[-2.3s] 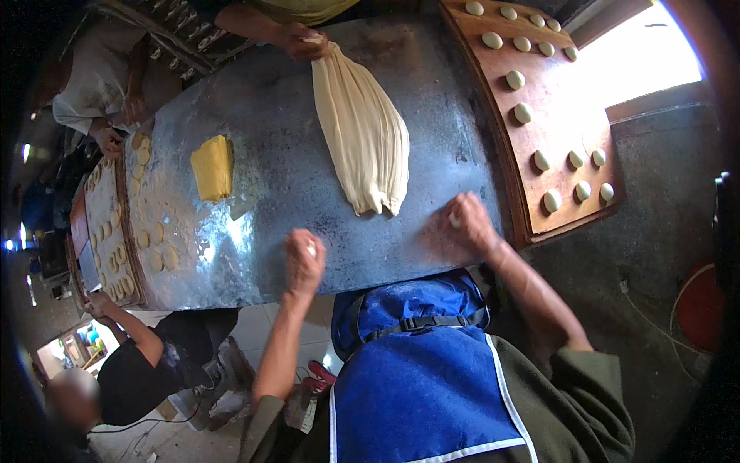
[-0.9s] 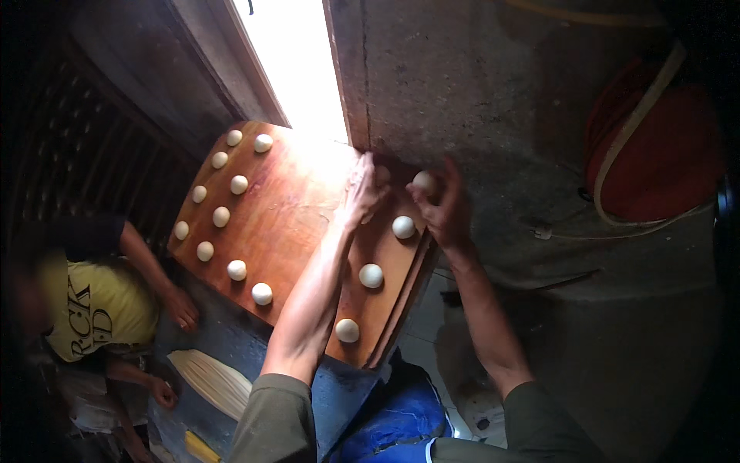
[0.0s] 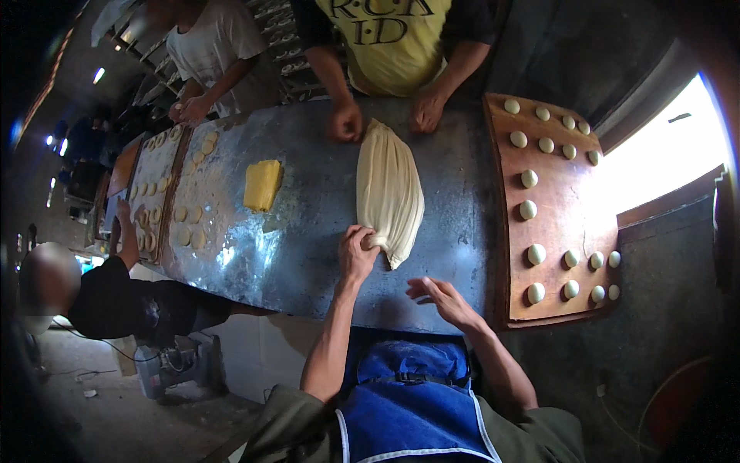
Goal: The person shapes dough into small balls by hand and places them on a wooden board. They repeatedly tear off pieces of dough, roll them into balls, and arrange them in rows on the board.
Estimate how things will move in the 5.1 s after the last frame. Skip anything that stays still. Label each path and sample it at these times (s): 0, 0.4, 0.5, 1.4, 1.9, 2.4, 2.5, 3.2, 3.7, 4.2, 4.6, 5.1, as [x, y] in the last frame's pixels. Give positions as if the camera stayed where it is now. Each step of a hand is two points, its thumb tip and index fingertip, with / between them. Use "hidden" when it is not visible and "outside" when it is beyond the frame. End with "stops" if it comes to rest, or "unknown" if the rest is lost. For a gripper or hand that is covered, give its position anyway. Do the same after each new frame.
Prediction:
small dough ball: hidden hidden hidden [391, 314] [323, 248] [351, 258] [352, 282] [329, 268] [351, 290] [342, 279] [358, 284] [350, 271]
small dough ball: hidden hidden hidden [347, 258] [392, 260] [433, 261] [422, 285] [425, 284] [385, 292] [409, 260] [371, 340] [416, 291]
left hand: [379, 248]/[372, 232] [382, 280]/[392, 288] [392, 254]/[407, 269] [392, 315]/[390, 318] [351, 252]/[335, 242] [356, 261]/[345, 255] [362, 272]/[352, 265] [337, 268]/[329, 259] [362, 289]/[361, 285] [350, 278]/[349, 275] [363, 286]/[361, 279] [354, 264]/[342, 260]
right hand: [423, 277]/[407, 283] [388, 259]/[387, 268] [394, 272]/[400, 278] [339, 263]/[334, 267] [435, 272]/[451, 246] [426, 266]/[438, 258] [420, 274]/[432, 264] [431, 271]/[440, 261] [367, 300]/[370, 292] [398, 270]/[407, 265] [370, 347]/[380, 322] [409, 292]/[425, 277]

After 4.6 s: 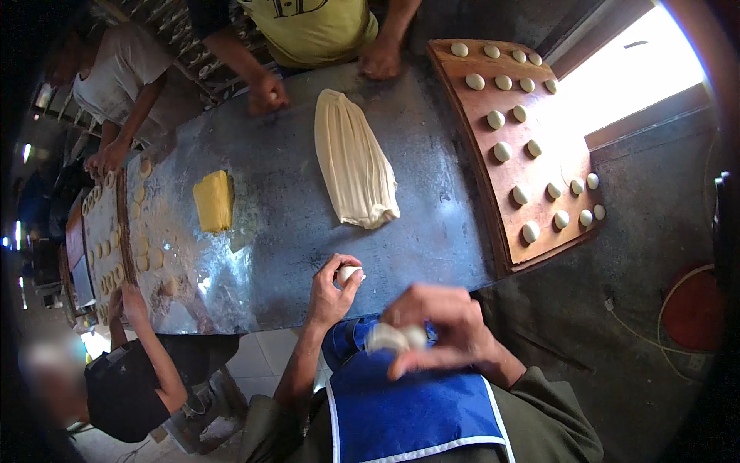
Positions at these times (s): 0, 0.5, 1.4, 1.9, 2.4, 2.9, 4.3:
small dough ball: [349, 274] [335, 262] [299, 260] [309, 284] [500, 146] [546, 107] [546, 107]
small dough ball: [395, 338] [408, 261] [439, 238] [431, 263] [486, 231] [560, 146] [560, 146]
left hand: [356, 276]/[351, 269] [337, 254]/[324, 255] [322, 256]/[311, 255] [316, 281]/[312, 276] [481, 158]/[512, 139] [536, 123]/[555, 85] [367, 229]/[402, 260]
right hand: [398, 346]/[399, 317] [401, 265]/[414, 246] [419, 241]/[424, 233] [427, 249]/[432, 248] [480, 233]/[486, 216] [548, 160]/[583, 144] [382, 222]/[377, 238]

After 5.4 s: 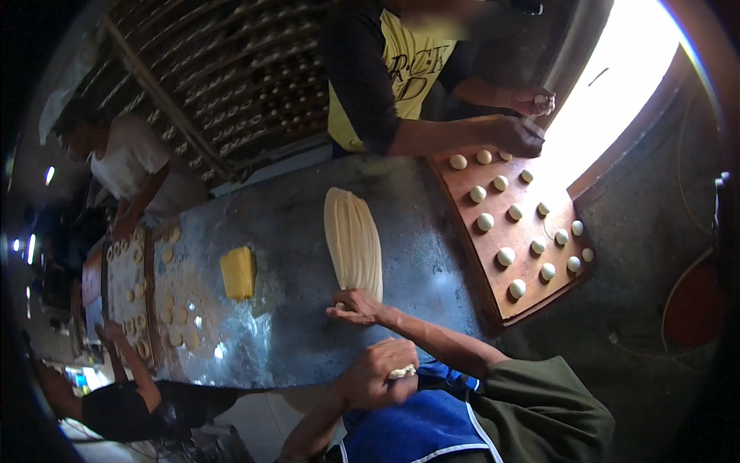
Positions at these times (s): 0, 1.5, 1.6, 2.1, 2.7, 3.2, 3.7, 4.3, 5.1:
small dough ball: [401, 372] [347, 344] [327, 333] [317, 333] [352, 342] [321, 315] [344, 336] [321, 336] [501, 252]
small dough ball: [341, 306] [408, 332] [427, 321] [403, 307] [382, 344] [425, 316] [398, 335] [409, 310] [545, 293]
left hand: [399, 362]/[393, 364] [345, 330]/[336, 327] [340, 328]/[331, 325] [320, 332]/[312, 328] [365, 344]/[363, 339] [337, 321]/[324, 321] [345, 326]/[335, 325] [325, 335]/[319, 333] [495, 264]/[507, 223]
right hand: [337, 309]/[346, 308] [399, 328]/[407, 310] [407, 321]/[413, 308] [407, 313]/[410, 300] [377, 355]/[376, 347] [407, 327]/[413, 310] [395, 333]/[402, 314] [408, 319]/[416, 309] [524, 300]/[569, 285]

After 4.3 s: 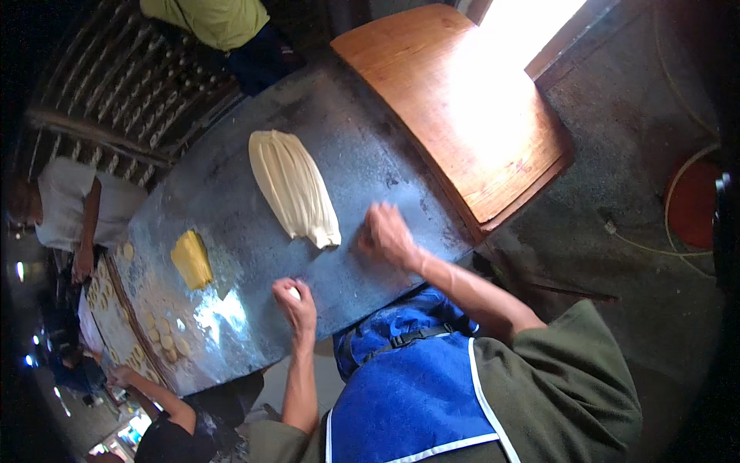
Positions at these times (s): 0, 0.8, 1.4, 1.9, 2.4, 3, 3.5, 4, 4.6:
long sheet of pale dough: [294, 188] [294, 188] [294, 188] [286, 184] [283, 182] [268, 183] [275, 184] stops
small dough ball: [294, 293] [463, 146] stops
small dough ball: [376, 235] [527, 187] [490, 185] stops
small dough ball: hidden hidden hidden hidden hidden [349, 257] [335, 279] [291, 279] [304, 293]
small dough ball: hidden hidden hidden hidden hidden [287, 246] [294, 239] [340, 248] [394, 257]
left hand: [297, 290]/[290, 291] [459, 161]/[462, 112] [341, 292]/[319, 282] [316, 231]/[333, 227] [318, 227]/[343, 230] [333, 228]/[345, 227] [323, 281]/[333, 286] [298, 270]/[280, 272] [311, 273]/[294, 275]
right hand: [377, 247]/[382, 233] [505, 200]/[557, 175] [372, 247]/[358, 220] [345, 256]/[342, 236] [343, 248]/[352, 256] [286, 248]/[287, 249] [300, 234]/[302, 244] [363, 253]/[357, 228] [373, 252]/[373, 235]

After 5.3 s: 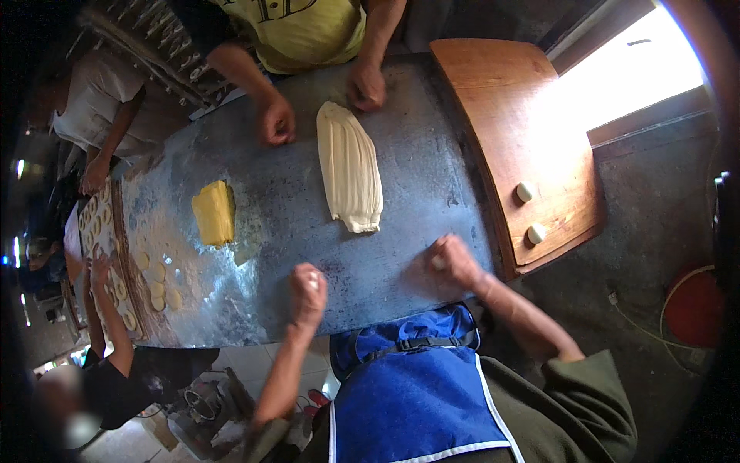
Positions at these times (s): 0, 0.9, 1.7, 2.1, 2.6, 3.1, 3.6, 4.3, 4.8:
small dough ball: [313, 284] [317, 277] [326, 285] [317, 289] [296, 277] [401, 225] [556, 187] stops
small dough ball: [438, 262] [384, 220] [414, 272] [430, 267] [428, 228] [447, 263] [566, 222] stops
left hand: [321, 261]/[314, 259] [317, 286]/[317, 273] [327, 267]/[316, 267] [322, 267]/[313, 267] [307, 276]/[299, 276] [389, 246]/[409, 237] [531, 212]/[552, 187] [348, 254]/[339, 244] [356, 202]/[369, 207]
right hand: [417, 249]/[424, 235] [385, 233]/[391, 223] [402, 270]/[414, 243] [413, 252]/[421, 241] [431, 235]/[437, 232] [448, 265]/[449, 248] [553, 233]/[595, 226] [357, 219]/[363, 190] [383, 231]/[386, 221]

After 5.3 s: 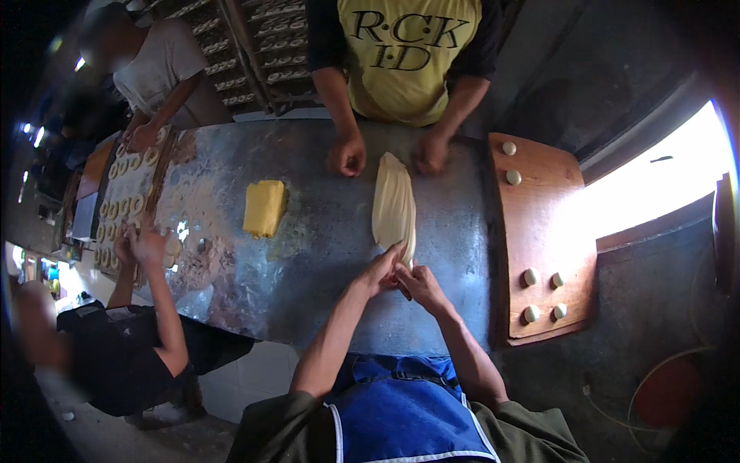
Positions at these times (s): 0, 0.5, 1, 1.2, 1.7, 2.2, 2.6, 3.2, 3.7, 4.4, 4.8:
small dough ball: hidden [404, 282] [435, 326] [354, 315] [343, 298] [329, 291] [324, 290] [336, 313] [313, 302] [318, 312] [345, 311]
small dough ball: hidden [418, 263] [366, 252] [432, 321] [420, 320] [445, 319] [453, 305] [438, 315] [450, 291] [462, 311] [449, 340]
left hand: [395, 241]/[410, 264] [407, 247]/[409, 258] [429, 318]/[423, 320] [360, 318]/[365, 311] [351, 289]/[342, 284] [345, 289]/[332, 283] [343, 289]/[336, 286] [341, 296]/[336, 293] [321, 300]/[315, 298] [327, 315]/[328, 303] [344, 316]/[344, 299]
right hand: [394, 267]/[398, 282] [411, 267]/[396, 258] [366, 255]/[363, 247] [425, 319]/[424, 298] [413, 315]/[426, 300] [426, 313]/[434, 298] [429, 307]/[440, 294] [430, 302]/[439, 295] [450, 297]/[458, 294] [461, 324]/[463, 301] [443, 337]/[439, 325]

